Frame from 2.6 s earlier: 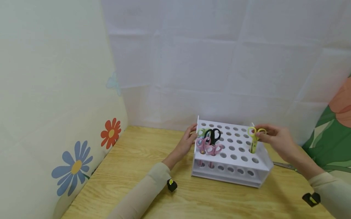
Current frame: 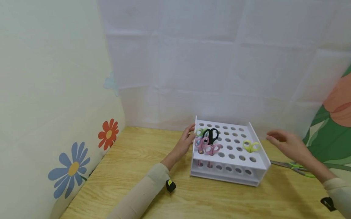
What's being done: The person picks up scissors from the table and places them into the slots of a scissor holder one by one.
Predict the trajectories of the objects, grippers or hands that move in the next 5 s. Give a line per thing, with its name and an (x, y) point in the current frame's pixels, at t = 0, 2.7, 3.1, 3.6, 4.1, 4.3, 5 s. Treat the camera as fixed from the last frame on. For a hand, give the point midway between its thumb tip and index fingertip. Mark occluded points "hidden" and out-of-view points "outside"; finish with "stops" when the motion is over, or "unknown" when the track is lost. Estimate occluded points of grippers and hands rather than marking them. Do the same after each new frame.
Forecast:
large green and gray scissors: (295, 167) (290, 166) (290, 166) (286, 163) (289, 162) (289, 160) (285, 153)
right hand: (261, 136) (304, 165) (301, 165) (301, 163) (299, 161) (300, 157) (293, 149)

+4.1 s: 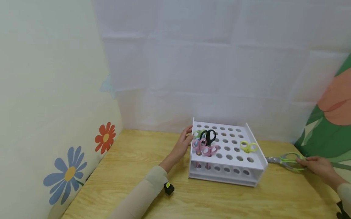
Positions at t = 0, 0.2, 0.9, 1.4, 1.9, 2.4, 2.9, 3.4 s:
large green and gray scissors: (285, 161) (285, 160) (282, 152) (276, 148) (273, 145) (276, 145) (278, 134) (279, 119)
right hand: (296, 159) (296, 156) (289, 148) (283, 141) (280, 137) (279, 135) (279, 122) (281, 104)

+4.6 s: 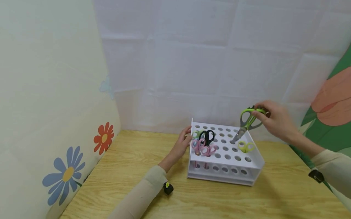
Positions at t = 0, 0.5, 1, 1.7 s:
large green and gray scissors: (246, 125) (240, 131) (238, 132) (236, 132)
right hand: (247, 112) (238, 118) (237, 120) (231, 119)

